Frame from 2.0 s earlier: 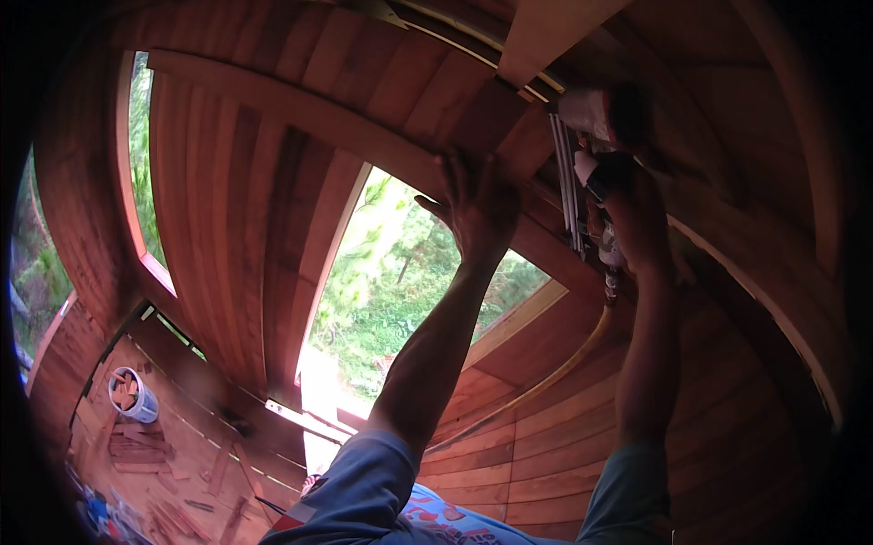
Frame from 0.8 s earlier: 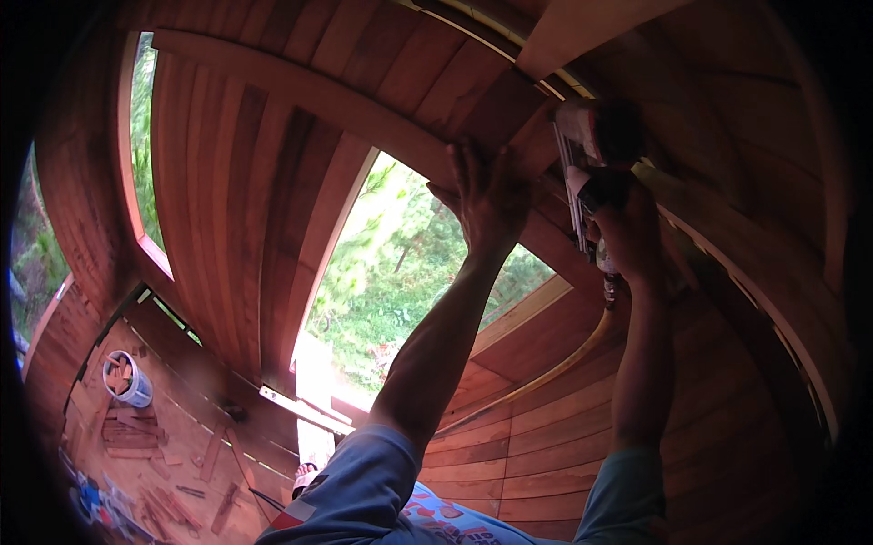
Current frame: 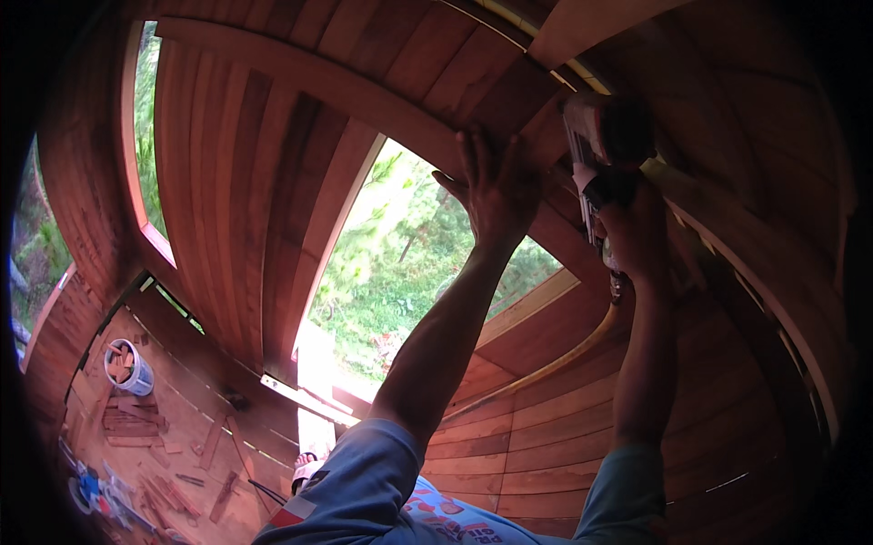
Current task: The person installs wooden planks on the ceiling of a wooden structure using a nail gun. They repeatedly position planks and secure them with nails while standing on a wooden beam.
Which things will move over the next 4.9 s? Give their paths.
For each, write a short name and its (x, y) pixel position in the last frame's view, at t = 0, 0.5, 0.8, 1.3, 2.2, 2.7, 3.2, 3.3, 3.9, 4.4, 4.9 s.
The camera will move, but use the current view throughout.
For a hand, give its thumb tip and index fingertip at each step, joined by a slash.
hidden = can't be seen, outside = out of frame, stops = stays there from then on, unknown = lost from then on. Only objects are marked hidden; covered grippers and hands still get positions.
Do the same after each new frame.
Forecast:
pneumatic nail gun: (602, 157) (608, 172) (542, 232) (523, 220) (522, 219) (509, 212) (507, 199) (509, 200) (506, 200) (481, 190) (481, 181)
left hand: (537, 177)/(516, 137) (535, 176)/(517, 136) (508, 183)/(510, 137) (525, 182)/(505, 137) (528, 188)/(506, 137) (452, 173)/(464, 151) (490, 174)/(492, 148) (491, 174)/(494, 150) (497, 180)/(498, 153) (448, 169)/(460, 144) (439, 148)/(480, 174)
right hand: (582, 172)/(597, 192) (581, 186)/(588, 193) (543, 265)/(560, 227) (539, 259)/(558, 218) (536, 256)/(555, 233) (528, 251)/(548, 219) (518, 246)/(538, 204) (518, 245)/(536, 203) (517, 245)/(539, 221) (498, 239)/(518, 197) (496, 228)/(517, 191)

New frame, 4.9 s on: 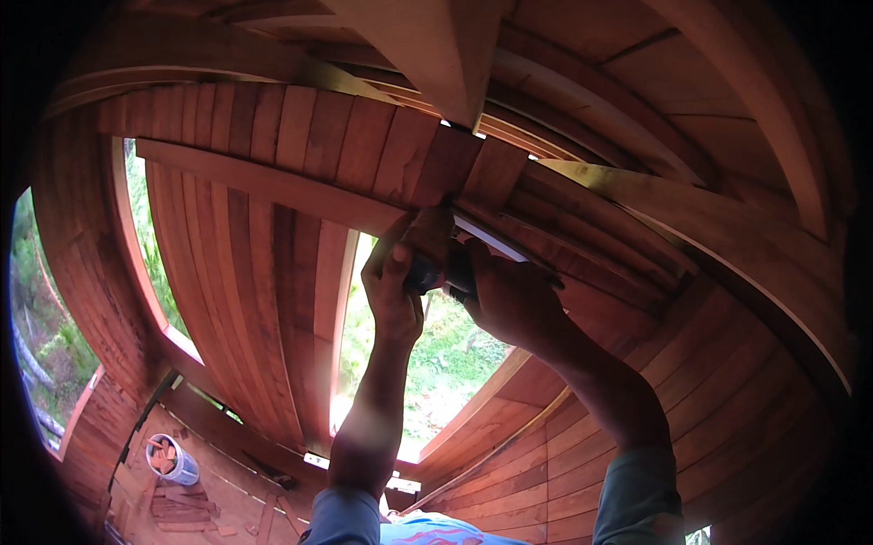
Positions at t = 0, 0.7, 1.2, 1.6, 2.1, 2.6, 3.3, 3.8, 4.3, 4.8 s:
pneumatic nail gun: (438, 255) (439, 256) (443, 259) (458, 385) (449, 473) (450, 491) (394, 474) (365, 499) stops
left hand: (389, 243)/(433, 251) (395, 244)/(430, 229) (403, 256)/(419, 223) (392, 253)/(403, 248) (409, 225)/(414, 213) (438, 319)/(442, 328) (363, 524)/(366, 528) outside outside outside
right hand: (466, 289)/(476, 251) (467, 287)/(478, 258) (472, 292)/(483, 253) (460, 412)/(472, 376) (442, 491)/(450, 483) (449, 496)/(443, 492) (407, 486)/(417, 477) (384, 504)/(375, 494) (376, 494)/(364, 486) (380, 496)/(362, 488)

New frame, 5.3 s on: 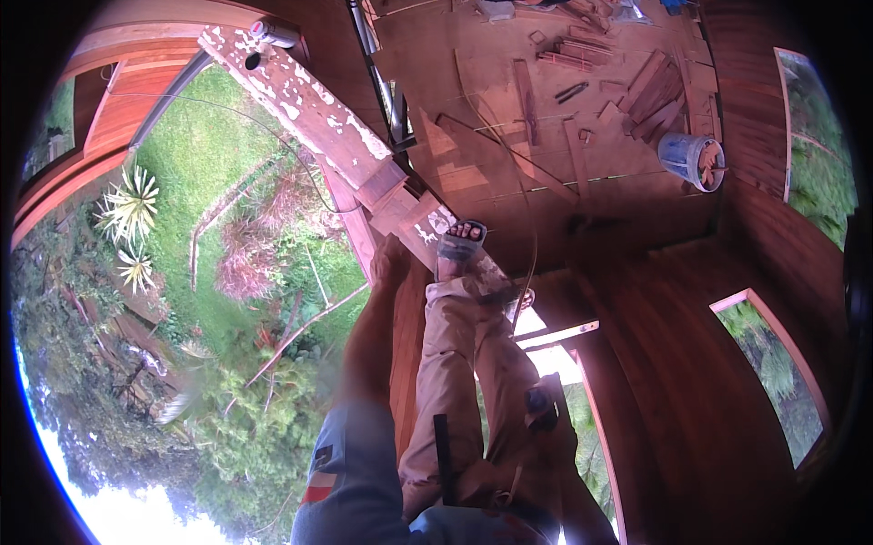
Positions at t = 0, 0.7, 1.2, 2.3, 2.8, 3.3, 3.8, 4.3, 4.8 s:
pneumatic nail gun: (537, 405) (537, 399) (536, 389) (545, 411) (522, 413) (505, 396) (497, 402) (473, 429) (456, 441)
short wooden plank: (381, 183) (380, 184) (407, 244) (700, 488) (639, 495) (561, 542) outside outside hidden
left hand: (406, 252)/(396, 239) (398, 219)/(376, 198) (395, 235)/(418, 238) (732, 513)/(728, 493) (660, 519)/(665, 499) outside/(578, 539) outside outside unknown
right hand: (532, 418)/(562, 390) (535, 412)/(561, 384) (527, 409)/(552, 388) (523, 420)/(537, 412) (501, 422)/(510, 413) (484, 401)/(490, 394) (478, 408)/(480, 403) (462, 431)/(458, 421) (454, 441)/(447, 428)

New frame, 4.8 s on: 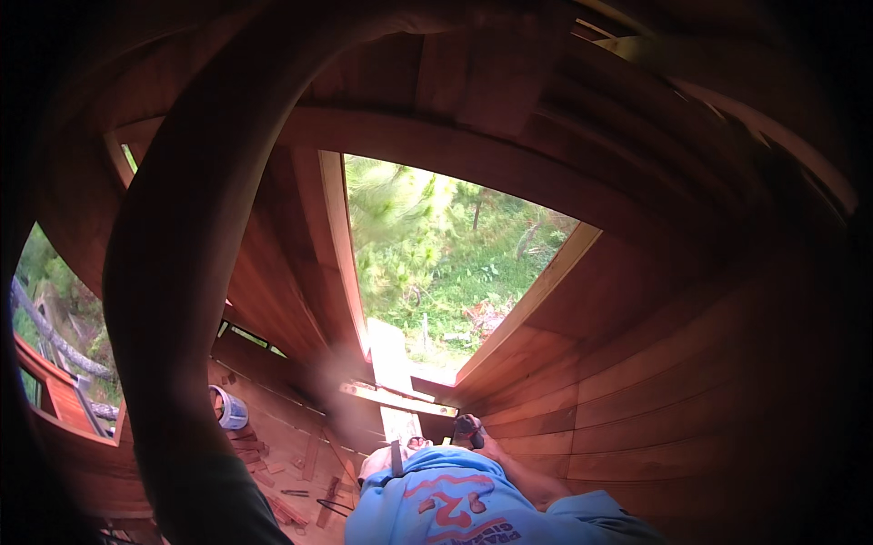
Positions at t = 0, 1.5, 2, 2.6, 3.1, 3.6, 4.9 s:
pneumatic nail gun: (468, 432) (523, 394) (608, 356) (641, 295) (618, 296) (593, 305) (618, 233)
short wooden plank: (507, 79) (517, 76) (520, 71) (522, 71) (527, 75) stops
left hand: (552, 9)/outside (535, 33)/(543, 25) (535, 25)/(540, 15) (537, 30)/(547, 21) (541, 32)/(553, 23) (544, 28)/(554, 19) (542, 36)/(549, 29)
right hand: (462, 451)/(470, 440) (502, 408)/(510, 410) (581, 375)/(587, 370) (602, 334)/(609, 321) (570, 333)/(571, 333) (552, 342)/(556, 350) (581, 261)/(584, 254)

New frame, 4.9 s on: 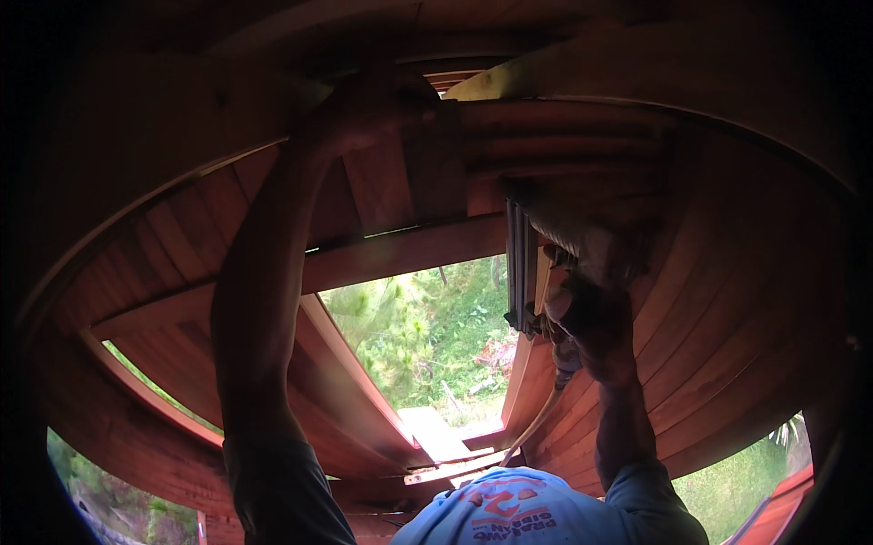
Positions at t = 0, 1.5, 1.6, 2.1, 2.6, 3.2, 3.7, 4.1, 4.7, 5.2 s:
pneumatic nail gun: (566, 252) (548, 245) (549, 245) (552, 239) (550, 241) (530, 245) stops
right hand: (550, 292)/(549, 281) (532, 283)/(527, 268) (533, 281)/(527, 272) (537, 282)/(539, 291) (530, 288)/(536, 287) (507, 291)/(509, 272) (507, 286)/(515, 287) (505, 289)/(509, 262) (502, 290)/(506, 268) (495, 292)/(502, 269)

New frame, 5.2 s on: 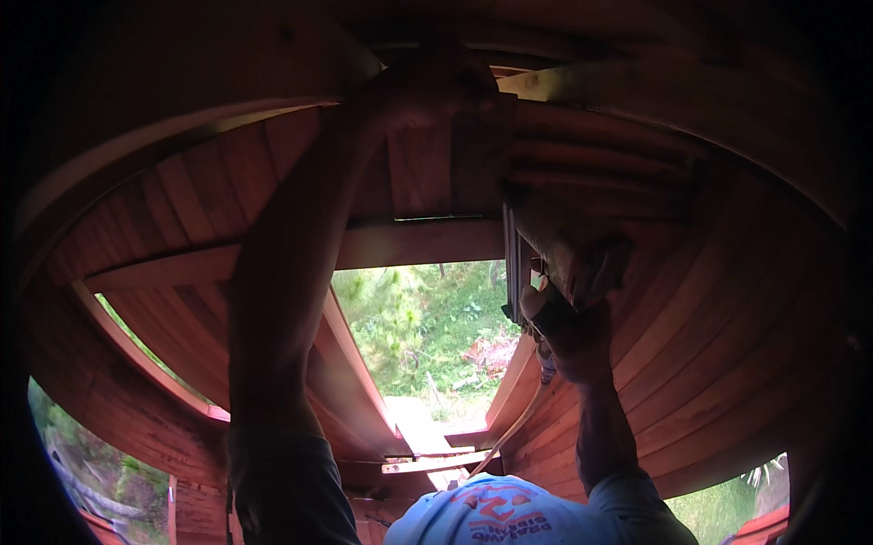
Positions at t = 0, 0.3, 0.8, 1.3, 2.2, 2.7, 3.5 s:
pneumatic nail gun: (561, 255) (543, 253) (536, 251) (560, 250) (578, 193) (557, 196) (529, 329)
left hand: (488, 106)/(489, 95) (488, 107)/(490, 95) (489, 100)/(491, 91) (487, 100)/(482, 95) (476, 89)/(477, 86) (457, 74)/(462, 78) (467, 81)/(471, 82)
right hand: (526, 298)/(532, 274) (506, 302)/(512, 279) (495, 295)/(509, 296) (527, 286)/(530, 271) (545, 231)/(544, 238) (518, 234)/(528, 253) (505, 376)/(523, 331)

